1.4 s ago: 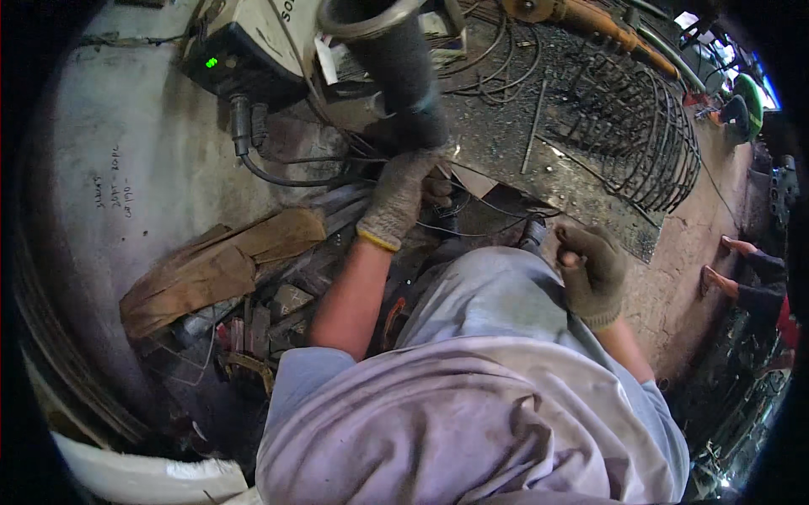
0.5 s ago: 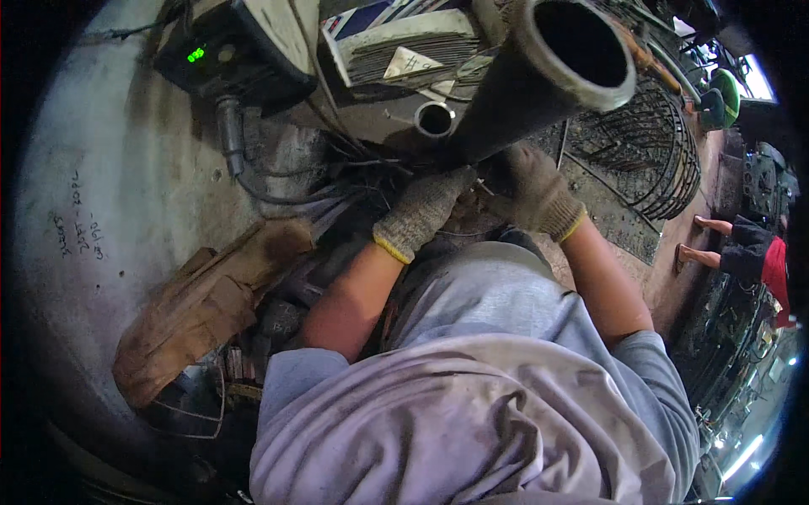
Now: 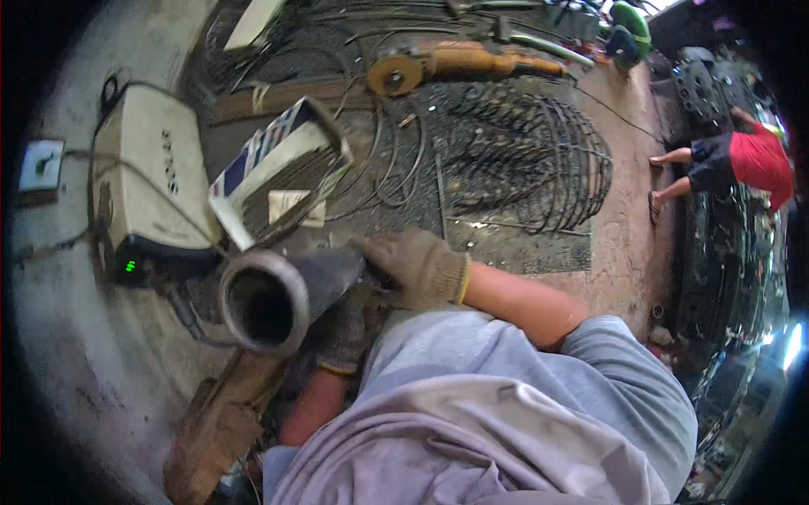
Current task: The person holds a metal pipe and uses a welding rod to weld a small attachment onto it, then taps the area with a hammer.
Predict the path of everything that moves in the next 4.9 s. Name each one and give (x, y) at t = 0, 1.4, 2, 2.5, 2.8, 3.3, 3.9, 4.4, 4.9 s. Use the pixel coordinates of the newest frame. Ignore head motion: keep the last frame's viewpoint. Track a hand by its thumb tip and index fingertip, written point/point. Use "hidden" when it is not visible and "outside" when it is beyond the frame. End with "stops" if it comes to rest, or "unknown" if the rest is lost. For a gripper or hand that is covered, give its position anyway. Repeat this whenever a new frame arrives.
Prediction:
U-shaped bent metal rod: hidden hidden hidden hidden hidden hidden (365, 269) (368, 274) (370, 313)
left hand: (378, 291)/(374, 278) (366, 282)/(356, 257) (353, 277)/(353, 254) (336, 263)/(354, 244) (357, 274)/(356, 249) (362, 274)/(358, 252) (350, 275)/(325, 261) (347, 276)/(359, 272) (375, 315)/(377, 310)
right hand: (379, 294)/(360, 234) (371, 299)/(381, 245) (372, 250)/(378, 218) (393, 257)/(399, 211) (392, 254)/(384, 208) (368, 222)/(366, 190) (381, 257)/(381, 241) (384, 270)/(381, 228) (441, 308)/(441, 274)

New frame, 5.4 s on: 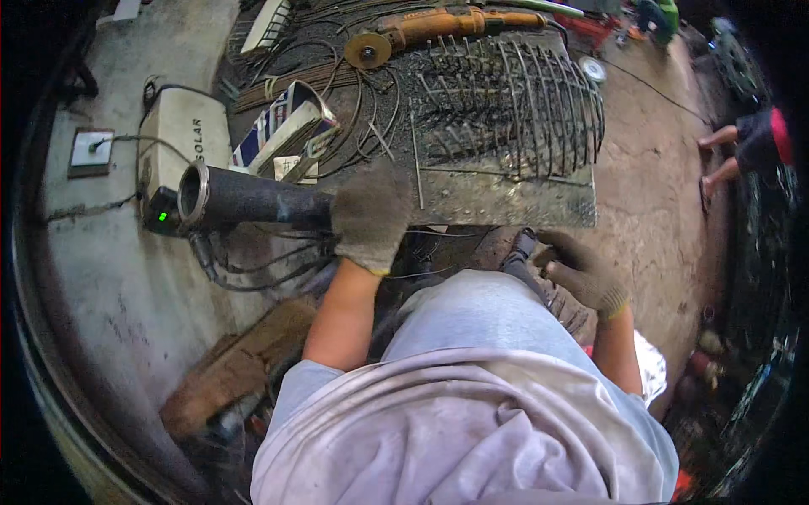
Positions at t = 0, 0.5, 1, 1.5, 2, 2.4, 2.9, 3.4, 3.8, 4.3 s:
U-shaped bent metal rod: (380, 141) (347, 107) (312, 72) (494, 101) (624, 164) (601, 118) (567, 117) (548, 124) (547, 123) (551, 116)
small dark metal piece: hidden hidden hidden hidden hidden (609, 101) (579, 126) (589, 104) (600, 107) (621, 122)
left hand: (405, 173)/(389, 181) (295, 127)/(282, 129) (315, 83)/(284, 87) (527, 265)/(506, 265) (637, 192)/(617, 189) (620, 146)/(610, 145) (597, 138)/(585, 141) (576, 146)/(566, 150) (577, 147)/(566, 152) (578, 140)/(568, 150)
right hand: (547, 267)/(542, 237) (648, 220)/(639, 205) (615, 76)/(606, 69) (528, 40)/(525, 43) (603, 45)/(593, 41) (622, 104)/(609, 100) (585, 113)/(570, 114) (577, 93)/(568, 97) (587, 98)/(585, 103) (608, 115)/(605, 119)

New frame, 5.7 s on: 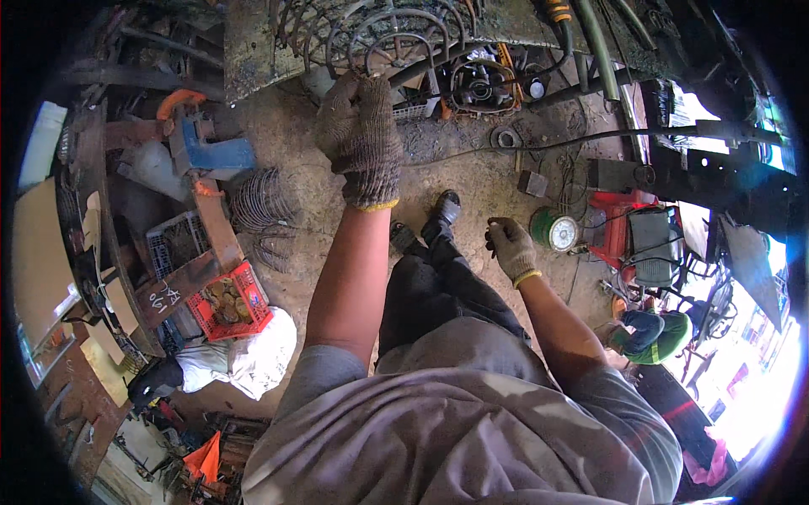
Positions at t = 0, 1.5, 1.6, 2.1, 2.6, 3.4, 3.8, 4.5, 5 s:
U-shaped bent metal rod: (397, 34) (426, 82) (435, 94) (308, 162) (144, 134) outside outside stops
small dark metal piece: (490, 242) (479, 171) (484, 186) (323, 185) hidden hidden (222, 20) (258, 37) (254, 42)
left hand: (378, 78)/(364, 79) (392, 143)/(384, 140) (385, 155)/(375, 149) (286, 189)/(287, 164) (138, 161)/(151, 146) outside outside unknown
right hand: (493, 225)/(489, 224) (495, 127)/(469, 120) (486, 140)/(458, 132) (346, 200)/(335, 180) (151, 147)/(166, 140) (195, 53)/(215, 39) (215, 34)/(239, 24) (249, 41)/(271, 41) (241, 47)/(263, 50)

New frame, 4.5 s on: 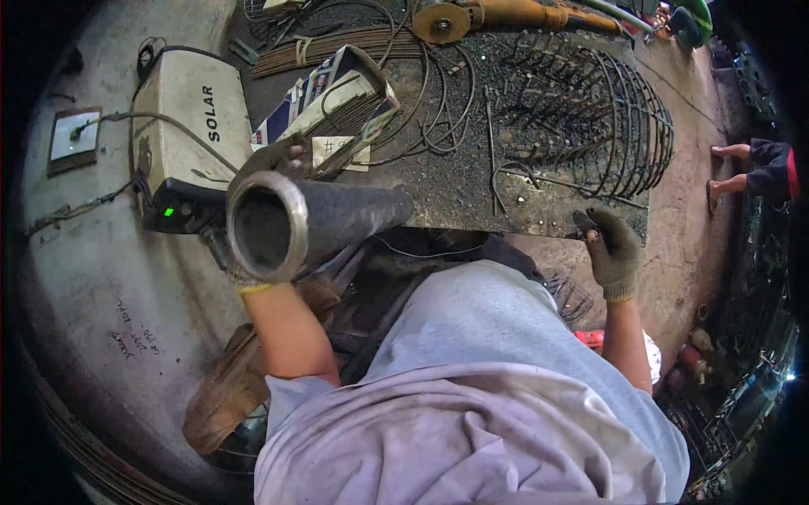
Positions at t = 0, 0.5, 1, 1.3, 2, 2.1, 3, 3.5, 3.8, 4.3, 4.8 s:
U-shaped bent metal rod: hidden hidden hidden hidden hidden hidden (306, 244) (370, 240) (404, 256) (390, 269) (411, 250)
left hand: (296, 171)/(286, 146) (325, 115)/(322, 104) (419, 138)/(430, 121) (420, 131)/(438, 120) (331, 103)/(321, 100) (330, 101)/(323, 98) (273, 235)/(279, 222) (361, 261)/(361, 251) (386, 272)/(386, 255) (355, 274)/(349, 264) (393, 245)/(400, 230)
right hand: (591, 230)/(593, 214) (592, 238)/(595, 223) (592, 234)/(595, 221) (594, 234)/(597, 220) (599, 236)/(602, 223) (598, 236)/(602, 221) (598, 231)/(597, 218) (482, 268)/(481, 259) (420, 263)/(422, 262) (393, 261)/(396, 266) (425, 245)/(425, 247)

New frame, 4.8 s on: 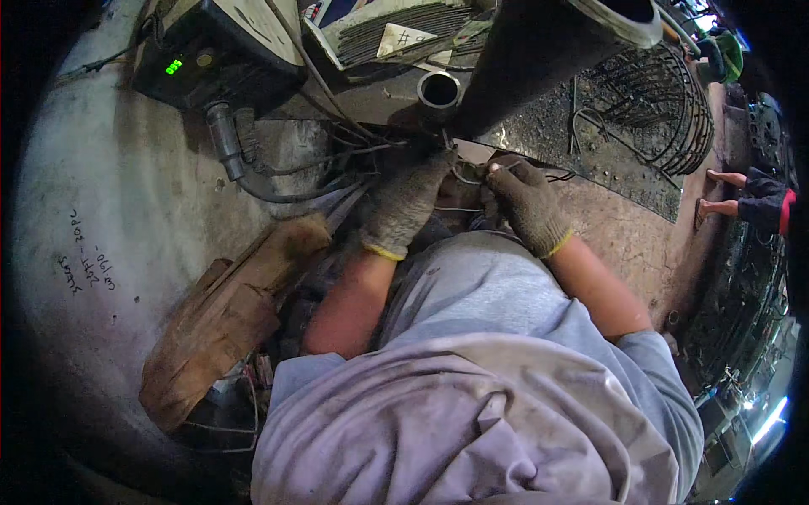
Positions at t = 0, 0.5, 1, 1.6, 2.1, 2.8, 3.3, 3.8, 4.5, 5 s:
U-shaped bent metal rod: (463, 177) (465, 169) (473, 153) (482, 144) (484, 142) (483, 141) (491, 140) hidden hidden (491, 136)
left hand: (440, 168)/(450, 153) (440, 162)/(448, 147) (458, 157)/(461, 144) (467, 149)/(467, 137) (462, 146)/(459, 134) (469, 152)/(444, 114) (471, 153)/(457, 118) (469, 159)/(454, 130) (468, 159)/(453, 126) (482, 151)/(461, 113)
right hand: (486, 170)/(478, 176) (490, 162)/(476, 162) (492, 148)/(478, 148) (504, 138)/(492, 141) (507, 135)/(492, 139) (503, 134)/(490, 136) (569, 136)/(559, 113) (560, 79)/(515, 52) (533, 68)/(486, 56) (557, 127)/(549, 105)

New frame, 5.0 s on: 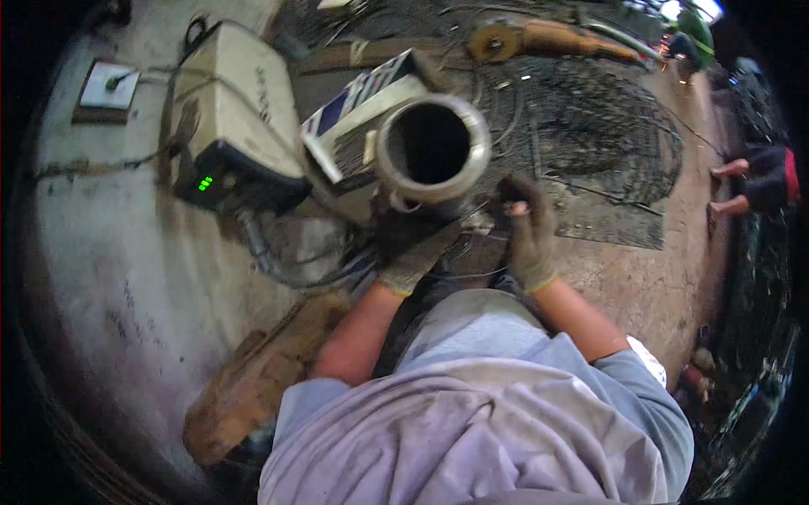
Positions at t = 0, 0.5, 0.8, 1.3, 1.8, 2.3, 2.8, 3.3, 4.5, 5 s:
U-shaped bent metal rod: (470, 215) hidden hidden hidden hidden (462, 210) (456, 205) (452, 204) (446, 200) (454, 201)
steel hammer with metal handle: (630, 33) (630, 33) (630, 33) (591, 23) (749, 158) (585, 246) (498, 246) (502, 249) (524, 242) (499, 219)
left hand: (463, 230)/(444, 198) (448, 225)/(433, 197) (440, 231)/(424, 202) (431, 227)/(412, 200) (445, 237)/(434, 213) (448, 223)/(440, 205) (443, 217)/(431, 202) (437, 218)/(424, 204) (427, 213)/(418, 200) (441, 217)/(420, 192)
right hand: (514, 201)/(510, 178) (593, 235)/(596, 201) (666, 45)/(661, 27) (630, 43)/(628, 34) (738, 167)/(731, 155) (537, 290)/(542, 273) (485, 272)/(471, 261) (477, 270)/(466, 256) (507, 265)/(489, 254) (471, 245)/(471, 237)

